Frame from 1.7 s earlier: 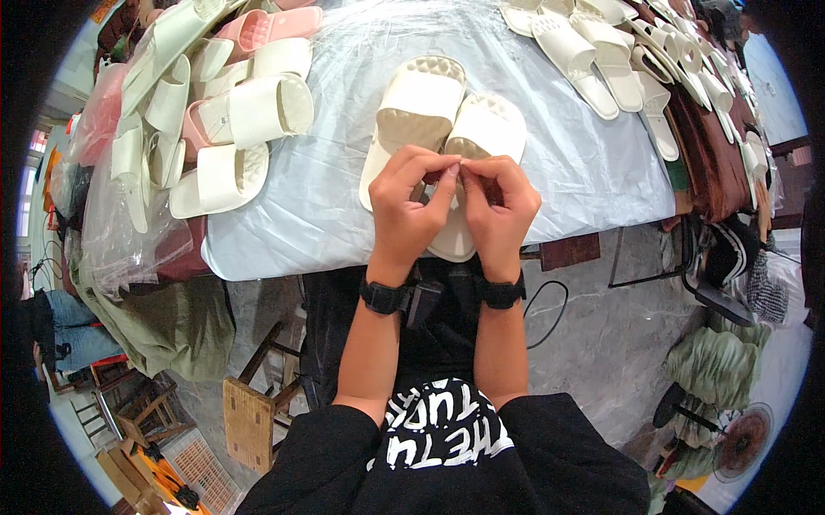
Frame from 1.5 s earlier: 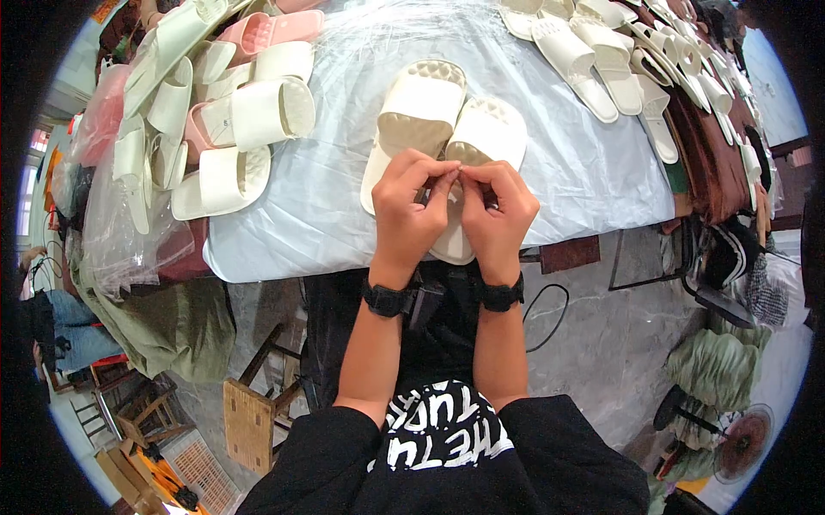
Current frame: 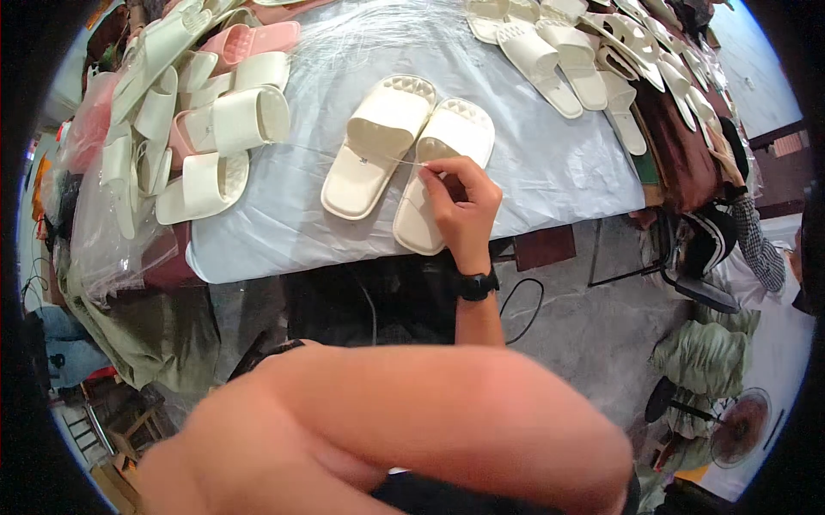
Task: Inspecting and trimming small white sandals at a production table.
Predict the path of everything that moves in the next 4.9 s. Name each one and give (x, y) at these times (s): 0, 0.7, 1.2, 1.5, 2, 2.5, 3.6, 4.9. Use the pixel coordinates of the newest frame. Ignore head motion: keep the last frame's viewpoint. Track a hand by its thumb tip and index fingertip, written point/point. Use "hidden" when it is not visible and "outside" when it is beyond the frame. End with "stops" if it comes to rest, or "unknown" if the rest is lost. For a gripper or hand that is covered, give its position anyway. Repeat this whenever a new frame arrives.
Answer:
pair of white sandals: (409, 154) (409, 154) (416, 153) (419, 144) (383, 121) (99, 107) (124, 73) (122, 79)
right hand: (429, 174)/(433, 172) (425, 177)/(431, 173) (544, 129)/(545, 115) (537, 140)/(532, 133) (534, 142)/(530, 140) (535, 144)/(530, 142) (532, 145)/(530, 143) (654, 120)/(663, 117)

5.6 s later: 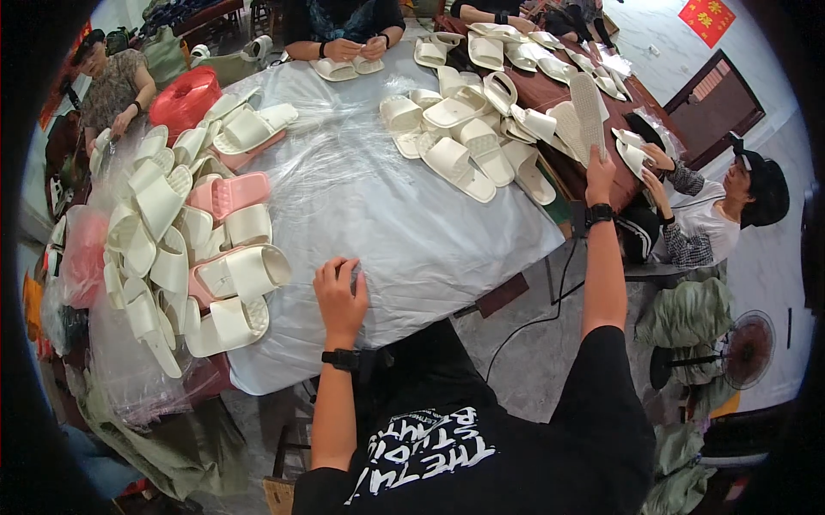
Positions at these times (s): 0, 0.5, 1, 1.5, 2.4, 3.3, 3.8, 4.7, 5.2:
white sandal: hidden hidden hidden hidden (546, 47) (378, 268) stops
white sandal: (588, 116) (564, 105) (566, 96) (527, 90) (553, 40) (425, 225) stops
left hand: (360, 275)/(356, 263) (358, 275)/(355, 263) (357, 275)/(355, 263) (356, 275)/(354, 264) (358, 275)/(355, 265) (367, 273)/(336, 246) (360, 271)/(342, 250) (379, 277)/(347, 250) (373, 276)/(346, 245)
right hand: (592, 144)/(591, 144) (579, 136)/(582, 129) (578, 124)/(581, 116) (543, 109)/(546, 97) (583, 95)/(584, 82) (422, 305)/(404, 276) (628, 445)/(610, 451) (655, 447)/(663, 444) (421, 276)/(427, 243)

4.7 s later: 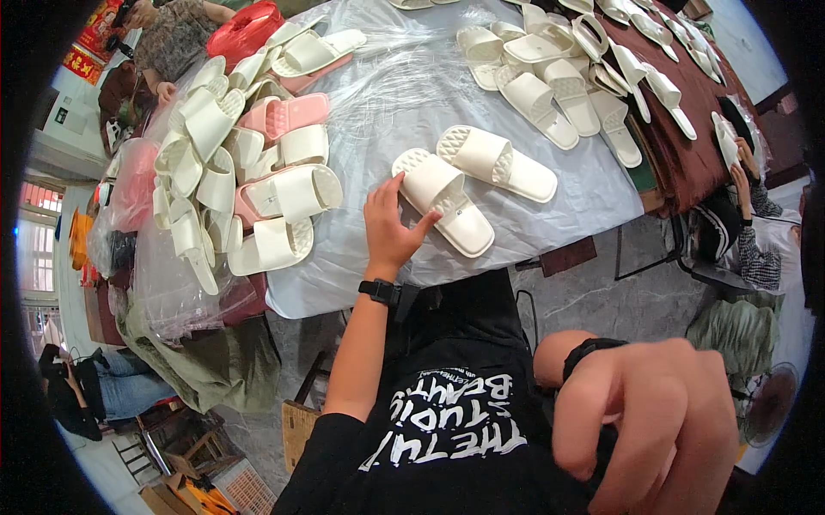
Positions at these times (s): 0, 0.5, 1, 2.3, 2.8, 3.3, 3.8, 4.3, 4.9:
white sandal: (442, 201) (445, 204) (435, 201) (437, 204) (433, 204) (430, 188) (430, 188) (432, 195) (431, 195)
left hand: (437, 211)/(406, 178) (432, 210)/(406, 173) (418, 202)/(399, 170) (418, 209)/(400, 175) (422, 208)/(402, 176) (468, 184)/(456, 148) (468, 189)/(471, 180) (468, 246)/(466, 232) (466, 250)/(453, 219)
right hand: outside (484, 217)/(495, 182) (463, 220)/(464, 199) (520, 97)/(517, 102) (567, 103)/(563, 98) (561, 114)/(551, 116) (587, 108)/(583, 109) (518, 140)/(514, 127) (501, 157)/(504, 146)

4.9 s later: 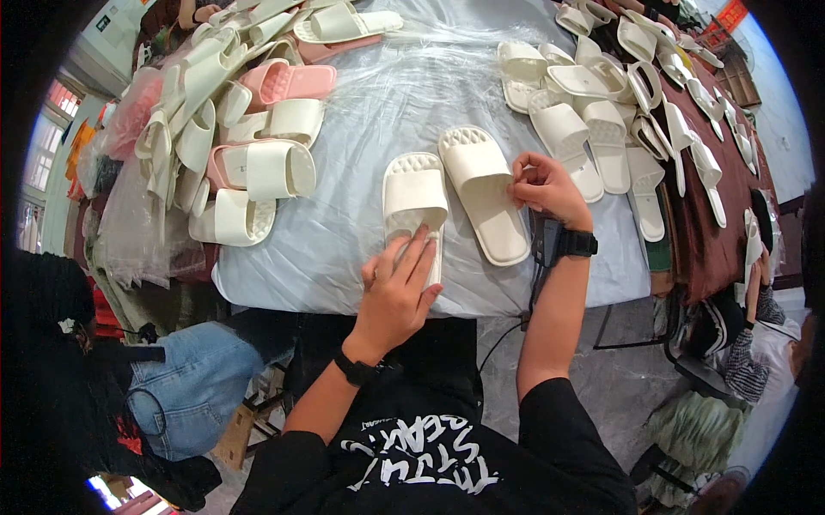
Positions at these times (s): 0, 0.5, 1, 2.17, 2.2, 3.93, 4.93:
white sandal: (415, 212) (415, 213) (414, 214) (402, 204) (401, 204) (388, 189) (408, 199)
white sandal: (483, 193) (482, 192) (480, 191) (472, 187) (473, 187) (462, 206) (470, 242)
left hand: (437, 287)/(432, 247) (443, 280)/(427, 237) (442, 281)/(422, 239) (481, 247)/(446, 213) (478, 248)/(443, 214) (458, 211)/(425, 198) (467, 251)/(439, 223)
right hand: (509, 189)/(517, 179) (509, 185)/(515, 177) (509, 190)/(511, 175) (497, 172)/(499, 151) (497, 167)/(499, 147) (502, 166)/(501, 152) (476, 178)/(478, 174)

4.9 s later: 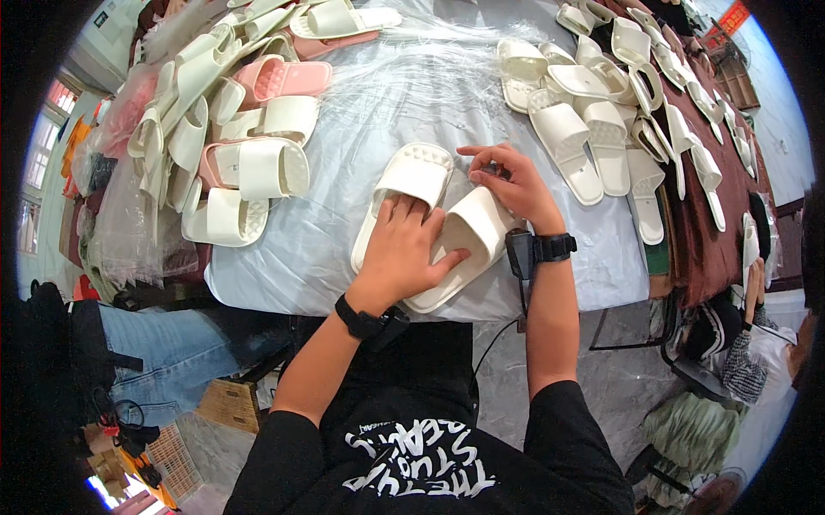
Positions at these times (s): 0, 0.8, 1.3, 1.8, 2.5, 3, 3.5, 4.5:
white sandal: (404, 200) (404, 200) (405, 200) (405, 198) (417, 182) (419, 210) stops
left hand: (464, 254)/(436, 225) (464, 253)/(436, 226) (464, 253)/(436, 223) (466, 247)/(441, 216) (446, 194)/(442, 175) (485, 153)/(488, 155) (477, 137)/(480, 141) (495, 154)/(490, 154)
right hand: (474, 179)/(476, 174) (480, 159)/(479, 156) (472, 174)/(469, 168) (498, 158)/(495, 150) (518, 146)/(516, 138) (503, 144)/(502, 138) (525, 141)/(522, 134) (509, 142)/(500, 138)

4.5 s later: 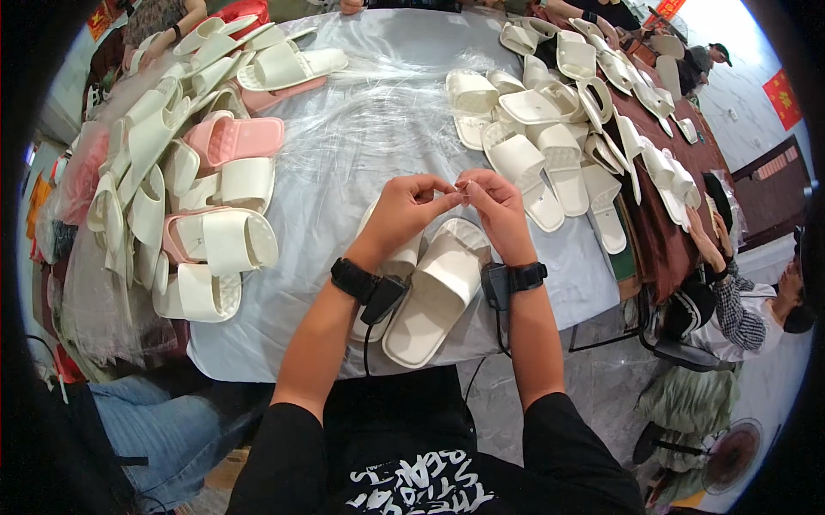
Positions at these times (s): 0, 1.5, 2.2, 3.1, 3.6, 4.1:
white sandal: (391, 268) (391, 268) (391, 268) (391, 268) (391, 268) (379, 229)
white sandal: (437, 291) (437, 291) (437, 291) (437, 291) (437, 291) (418, 275)
left hand: (458, 200)/(452, 199) (452, 194)/(451, 193) (453, 200)/(452, 198) (449, 201)/(445, 200) (433, 182)/(427, 172) (415, 268)/(382, 236)
right hand: (470, 186)/(461, 182) (468, 191)/(459, 195) (466, 195)/(461, 202) (453, 196)/(453, 204) (464, 181)/(461, 184) (456, 186)/(456, 181)

